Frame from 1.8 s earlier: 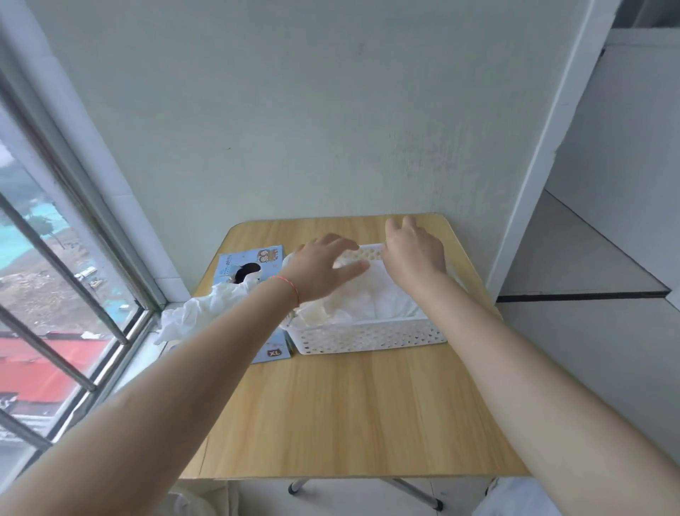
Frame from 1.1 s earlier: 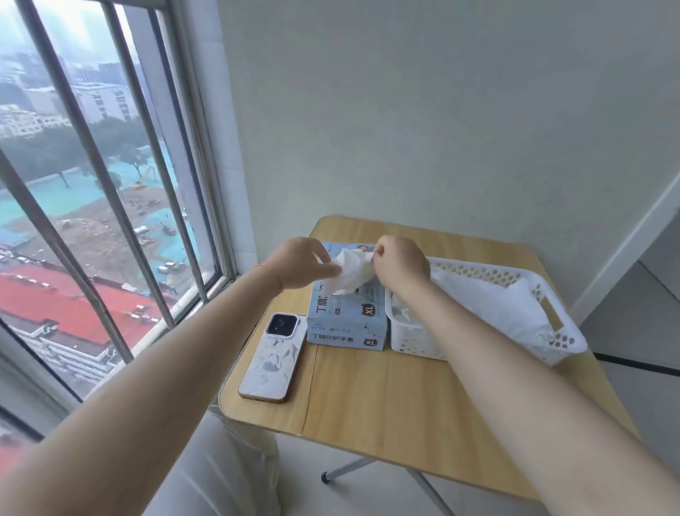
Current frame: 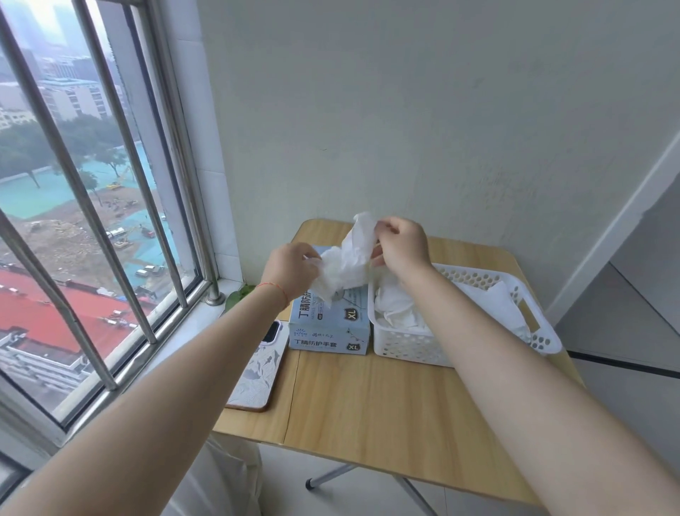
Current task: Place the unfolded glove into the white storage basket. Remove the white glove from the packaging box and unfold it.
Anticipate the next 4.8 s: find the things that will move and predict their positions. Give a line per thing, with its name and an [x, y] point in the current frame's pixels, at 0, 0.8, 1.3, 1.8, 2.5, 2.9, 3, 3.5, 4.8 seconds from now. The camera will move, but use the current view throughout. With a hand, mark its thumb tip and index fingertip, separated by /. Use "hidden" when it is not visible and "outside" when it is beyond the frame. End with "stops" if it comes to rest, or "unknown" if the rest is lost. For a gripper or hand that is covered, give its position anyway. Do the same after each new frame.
white disposable glove: [348, 259] [404, 242] [391, 265] [369, 289] [373, 281] [350, 281] [360, 289] [455, 300] [469, 308]
white disposable glove: hidden [337, 263] hidden hidden hidden hidden hidden [357, 270] [357, 270]
left hand: [312, 262]/[321, 261] [340, 280]/[334, 289] [384, 243]/[383, 243] [353, 254]/[351, 258] [359, 285]/[362, 287] [331, 252]/[333, 261] [341, 259]/[340, 264] [429, 263]/[419, 251] [438, 321]/[436, 286]
right hand: [381, 230]/[368, 238] [407, 204]/[415, 214] [402, 211]/[403, 233] [413, 234]/[423, 235] [398, 197]/[407, 213] [413, 223]/[412, 232] [418, 243]/[413, 251] [507, 279]/[504, 280] [471, 287]/[477, 272]

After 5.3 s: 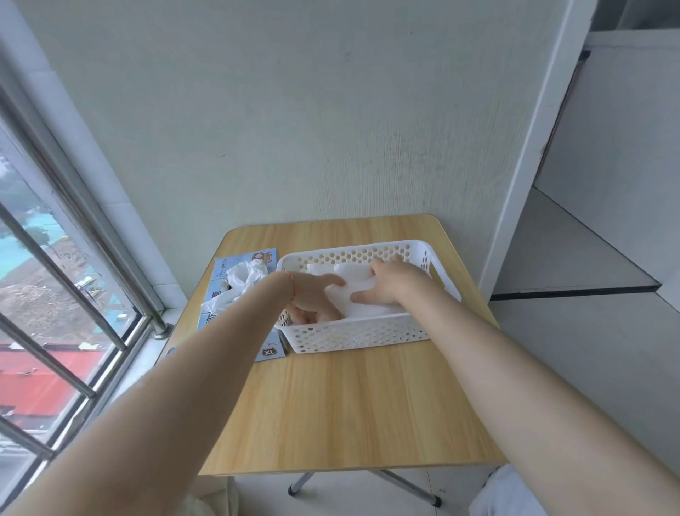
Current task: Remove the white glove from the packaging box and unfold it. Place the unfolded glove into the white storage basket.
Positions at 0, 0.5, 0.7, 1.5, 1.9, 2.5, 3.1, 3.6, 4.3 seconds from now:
white disposable glove: [238, 283] [229, 294] [223, 288] [218, 256] [215, 277] [204, 286] [232, 300] [273, 282] [371, 286]
left hand: [340, 322]/[344, 282] [237, 273]/[238, 269] [227, 300]/[224, 293] [205, 251]/[201, 261] [221, 236]/[221, 228] [221, 247]/[216, 239] [237, 303]/[240, 304] [256, 267]/[264, 269] [366, 256]/[359, 243]
right hand: [350, 296]/[376, 262] [268, 263]/[264, 270] [256, 273]/[250, 259] [270, 215]/[275, 220] [204, 266]/[218, 242] [256, 215]/[259, 217] [253, 214]/[272, 223] [325, 250]/[318, 251] [412, 242]/[418, 245]

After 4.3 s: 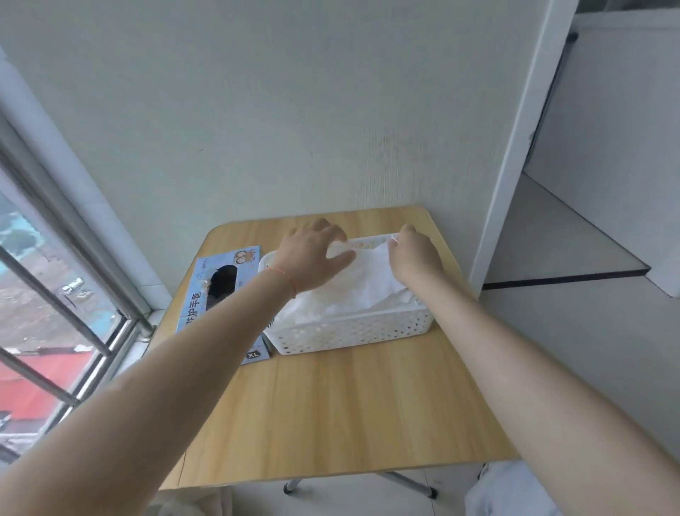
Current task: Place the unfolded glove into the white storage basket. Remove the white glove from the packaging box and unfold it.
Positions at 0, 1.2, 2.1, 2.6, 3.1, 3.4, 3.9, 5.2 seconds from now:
white disposable glove: hidden hidden hidden [217, 302] [215, 293] [200, 290] [227, 300] [203, 291]
left hand: [350, 252]/[343, 238] [354, 290]/[340, 260] [237, 317]/[212, 271] [235, 331]/[201, 271] [239, 337]/[199, 272] [240, 336]/[200, 272] [249, 330]/[230, 277] [246, 340]/[220, 289]
right hand: [399, 235]/[405, 238] [363, 259]/[372, 242] [230, 282]/[226, 292] [224, 277]/[221, 281] [231, 268]/[227, 262] [232, 263]/[217, 248] [262, 281]/[257, 281] [211, 267]/[208, 270]

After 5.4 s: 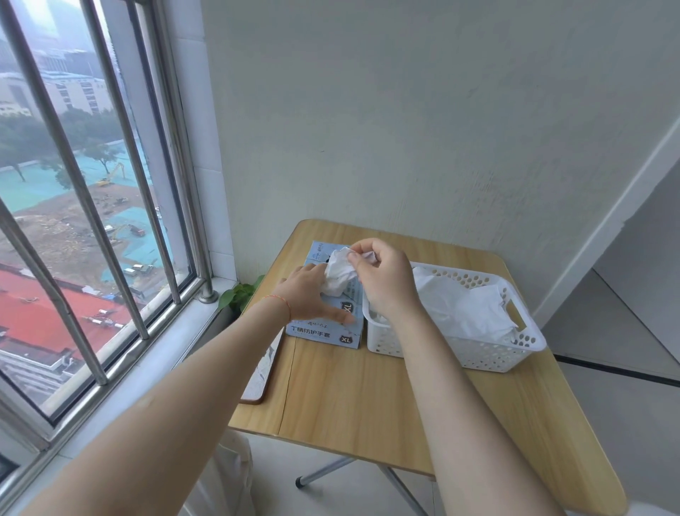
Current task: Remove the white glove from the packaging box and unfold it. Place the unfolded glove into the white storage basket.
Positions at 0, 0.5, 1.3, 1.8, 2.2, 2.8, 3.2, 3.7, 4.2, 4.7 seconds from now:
white disposable glove: [340, 270] [314, 254] [318, 209] [353, 233] [345, 279] [363, 294] [400, 284] [453, 301] [467, 310] [467, 310]
white disposable glove: hidden hidden [304, 276] [306, 274] [306, 274] [306, 274] [306, 274] [306, 274] [306, 274] [326, 275]
left hand: [355, 320]/[333, 281] [304, 250]/[308, 254] [315, 191]/[309, 206] [374, 203]/[355, 206] [359, 232]/[361, 237] [344, 291]/[333, 299] [372, 263]/[368, 272] [419, 270]/[418, 255] [449, 331]/[442, 287] [337, 250]/[341, 243]
right hand: [352, 252]/[350, 255] [339, 256]/[335, 242] [323, 290]/[332, 288] [353, 190]/[352, 192] [367, 204]/[373, 205] [386, 234]/[388, 246] [440, 261]/[444, 265] [499, 279]/[496, 284] [500, 301]/[492, 281] [405, 255]/[402, 259]

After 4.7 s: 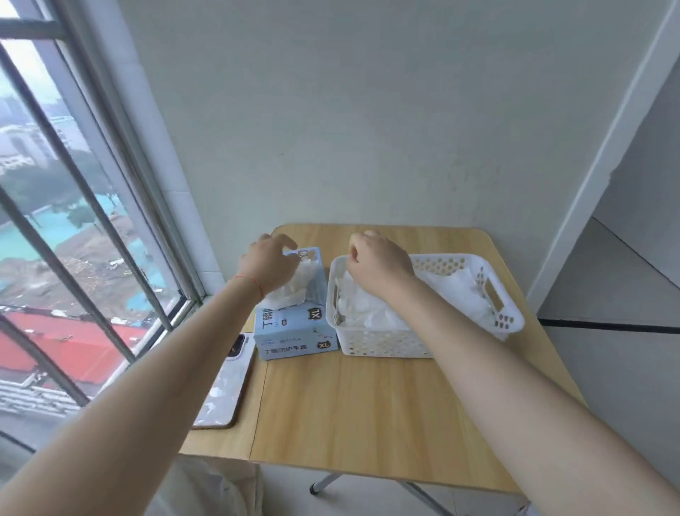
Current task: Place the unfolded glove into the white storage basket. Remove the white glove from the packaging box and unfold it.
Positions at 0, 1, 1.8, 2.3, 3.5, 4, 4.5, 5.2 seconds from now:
white disposable glove: [292, 283] [272, 276] [282, 256] [277, 252] [296, 299] [307, 278] [383, 289] [399, 292]
left hand: [294, 256]/[299, 248] [267, 233]/[264, 244] [265, 237]/[276, 228] [270, 241]/[272, 240] [302, 257]/[310, 260] [290, 271]/[304, 276] [367, 266]/[365, 272] [431, 310]/[421, 273]
right hand: [362, 250]/[360, 255] [272, 252]/[278, 251] [305, 210]/[296, 213] [272, 275]/[290, 229] [292, 230]/[318, 236] [343, 221]/[341, 230] [425, 256]/[423, 267] [477, 280]/[464, 262]

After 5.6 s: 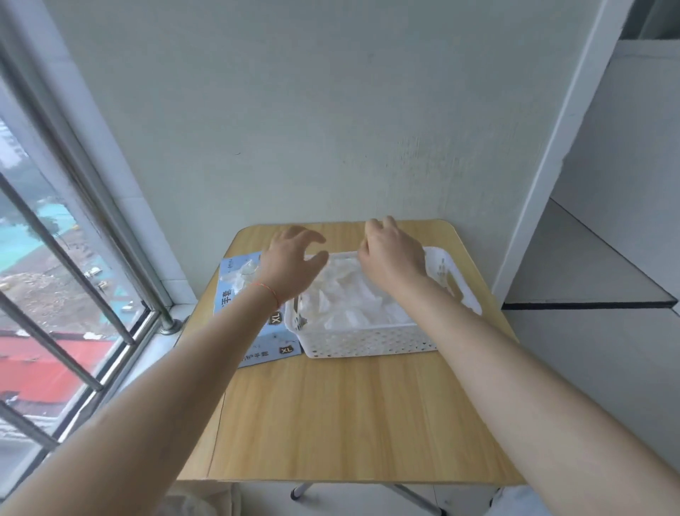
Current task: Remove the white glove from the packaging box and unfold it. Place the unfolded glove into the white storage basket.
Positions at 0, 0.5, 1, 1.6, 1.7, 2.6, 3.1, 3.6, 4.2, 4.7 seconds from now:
white disposable glove: [244, 277] [246, 287] [253, 265] [253, 247] [261, 254] [282, 307] [340, 290] [399, 296] [368, 295] [368, 295]
left hand: [328, 253]/[328, 241] [237, 269]/[235, 275] [252, 295]/[243, 273] [258, 300]/[246, 294] [255, 301]/[251, 281] [260, 281]/[261, 285] [334, 253]/[331, 255] [397, 303]/[390, 276] [353, 258]/[346, 239] [221, 277]/[227, 281]
right hand: [374, 238]/[377, 239] [244, 270]/[244, 265] [252, 220]/[257, 230] [273, 187]/[269, 194] [277, 188]/[273, 196] [311, 229]/[315, 229] [397, 242]/[406, 250] [436, 270]/[429, 245] [406, 252]/[405, 239] [265, 267]/[259, 258]

